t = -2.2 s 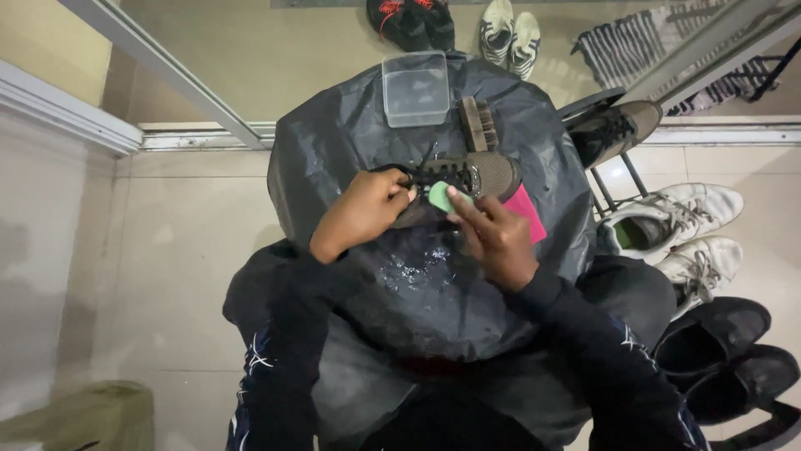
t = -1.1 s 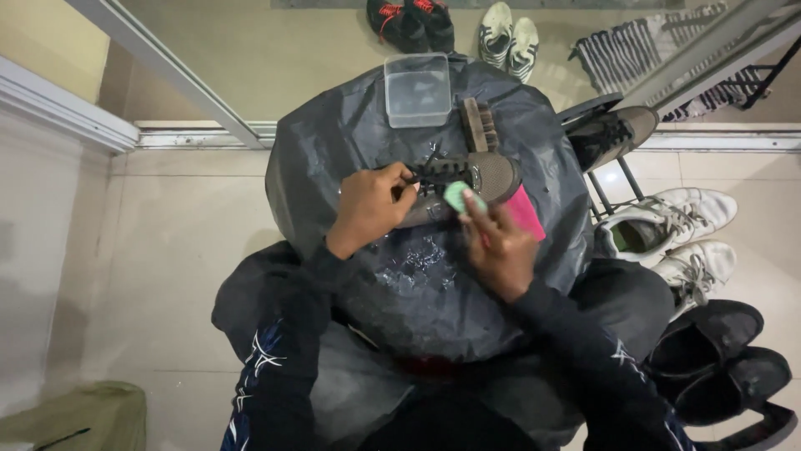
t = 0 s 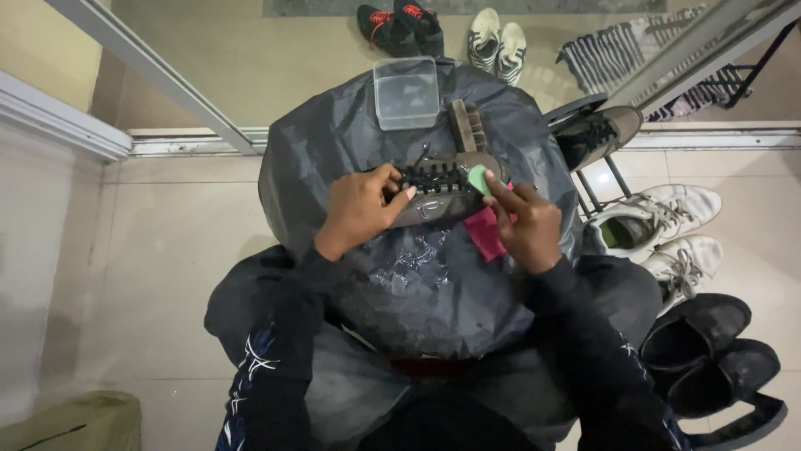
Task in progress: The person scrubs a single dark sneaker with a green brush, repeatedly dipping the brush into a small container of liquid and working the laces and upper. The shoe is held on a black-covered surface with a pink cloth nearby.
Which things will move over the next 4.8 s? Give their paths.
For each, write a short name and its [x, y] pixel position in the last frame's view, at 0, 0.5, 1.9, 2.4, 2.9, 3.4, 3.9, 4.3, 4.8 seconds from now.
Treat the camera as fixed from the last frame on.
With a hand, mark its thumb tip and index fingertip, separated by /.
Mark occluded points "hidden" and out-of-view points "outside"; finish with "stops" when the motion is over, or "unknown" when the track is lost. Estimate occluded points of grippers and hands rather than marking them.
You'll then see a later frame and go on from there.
green scrub brush: [486, 184] [468, 206] [416, 227] [494, 197] [467, 213] [475, 221] [524, 191] [505, 209] [498, 208]
left hand: [410, 193]/[399, 180] [408, 192]/[398, 179] [399, 178]/[398, 188] [428, 203]/[397, 181] [421, 199]/[399, 180] stops
right hand: [489, 200]/[486, 179] [482, 223]/[465, 202] [430, 235]/[422, 228] [505, 208]/[497, 198] [491, 226]/[474, 213] [488, 229]/[481, 224] [533, 206]/[531, 191] [514, 220]/[504, 203] [515, 220]/[506, 215]

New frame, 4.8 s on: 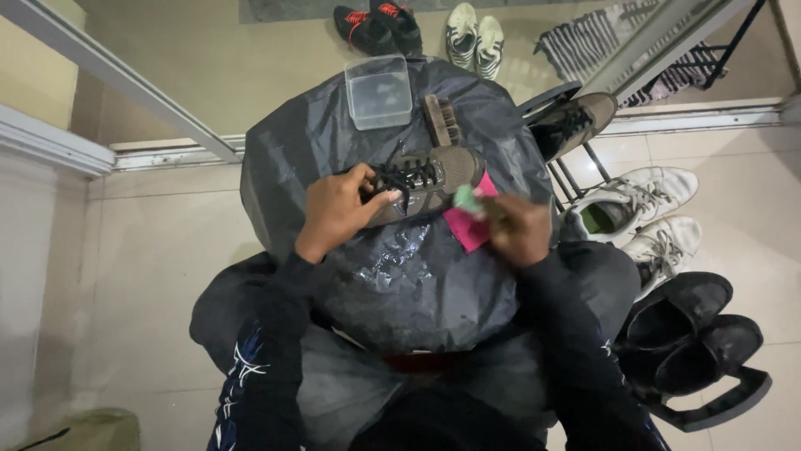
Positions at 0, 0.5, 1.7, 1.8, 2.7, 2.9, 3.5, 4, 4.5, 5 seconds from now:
green scrub brush: [472, 200] [478, 197] [452, 214] [474, 195] [462, 204] [454, 211] [467, 199] [462, 202] [451, 204] [442, 197]
right hand: [490, 211]/[481, 207] [498, 212]/[485, 205] [457, 228]/[468, 223] [484, 214]/[489, 207] [472, 235]/[471, 211] [467, 226]/[466, 219] [477, 223]/[474, 204] [473, 218]/[477, 214] [460, 222]/[465, 214] [454, 212]/[454, 212]

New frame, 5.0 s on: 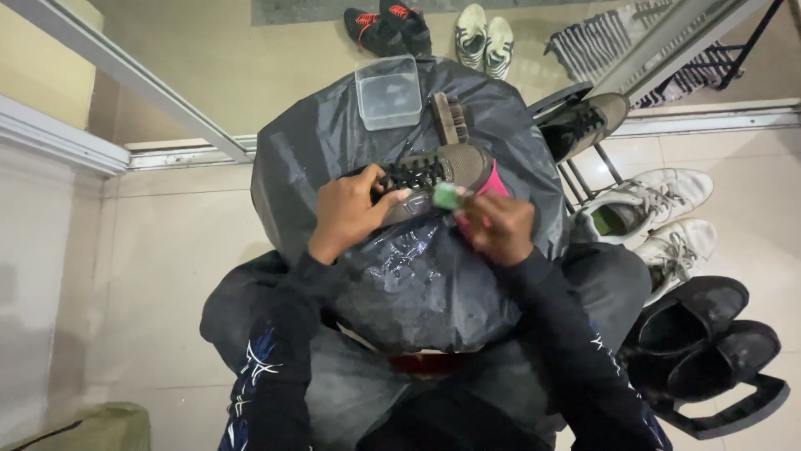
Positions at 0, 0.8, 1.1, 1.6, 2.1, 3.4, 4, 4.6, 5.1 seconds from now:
green scrub brush: [453, 198] [448, 198] [442, 211] [473, 196] [402, 232] [396, 233] [417, 230] [450, 219] [461, 211]
right hand: [465, 212]/[465, 213] [452, 211]/[454, 194] [447, 223]/[445, 209] [485, 208]/[480, 202] [414, 250]/[409, 239] [407, 251]/[404, 237] [427, 238]/[425, 230] [468, 232]/[462, 215] [469, 216]/[470, 209]

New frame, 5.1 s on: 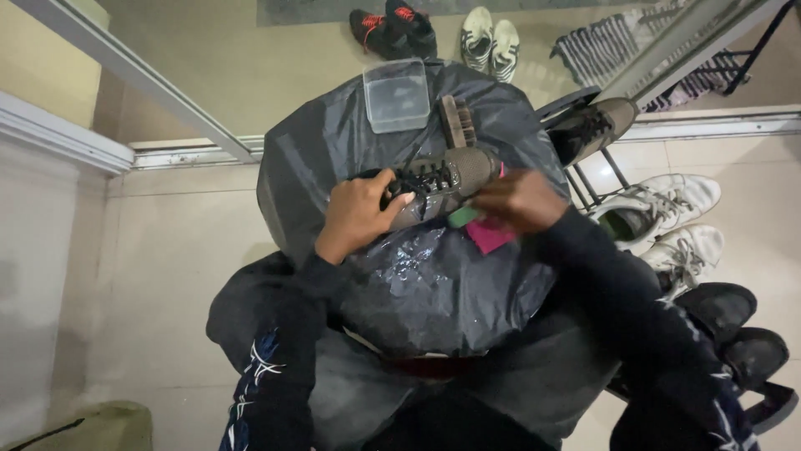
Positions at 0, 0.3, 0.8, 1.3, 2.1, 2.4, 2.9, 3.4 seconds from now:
green scrub brush: [468, 214] [493, 193] [495, 193] [506, 178] [474, 205] [480, 200] [511, 167] [488, 190]
right hand: [476, 220]/[478, 213] [500, 193]/[503, 188] [514, 191]/[515, 175] [511, 175]/[527, 167] [483, 199]/[500, 193] [491, 191]/[500, 186] [523, 165]/[531, 152] [492, 188]/[509, 173]

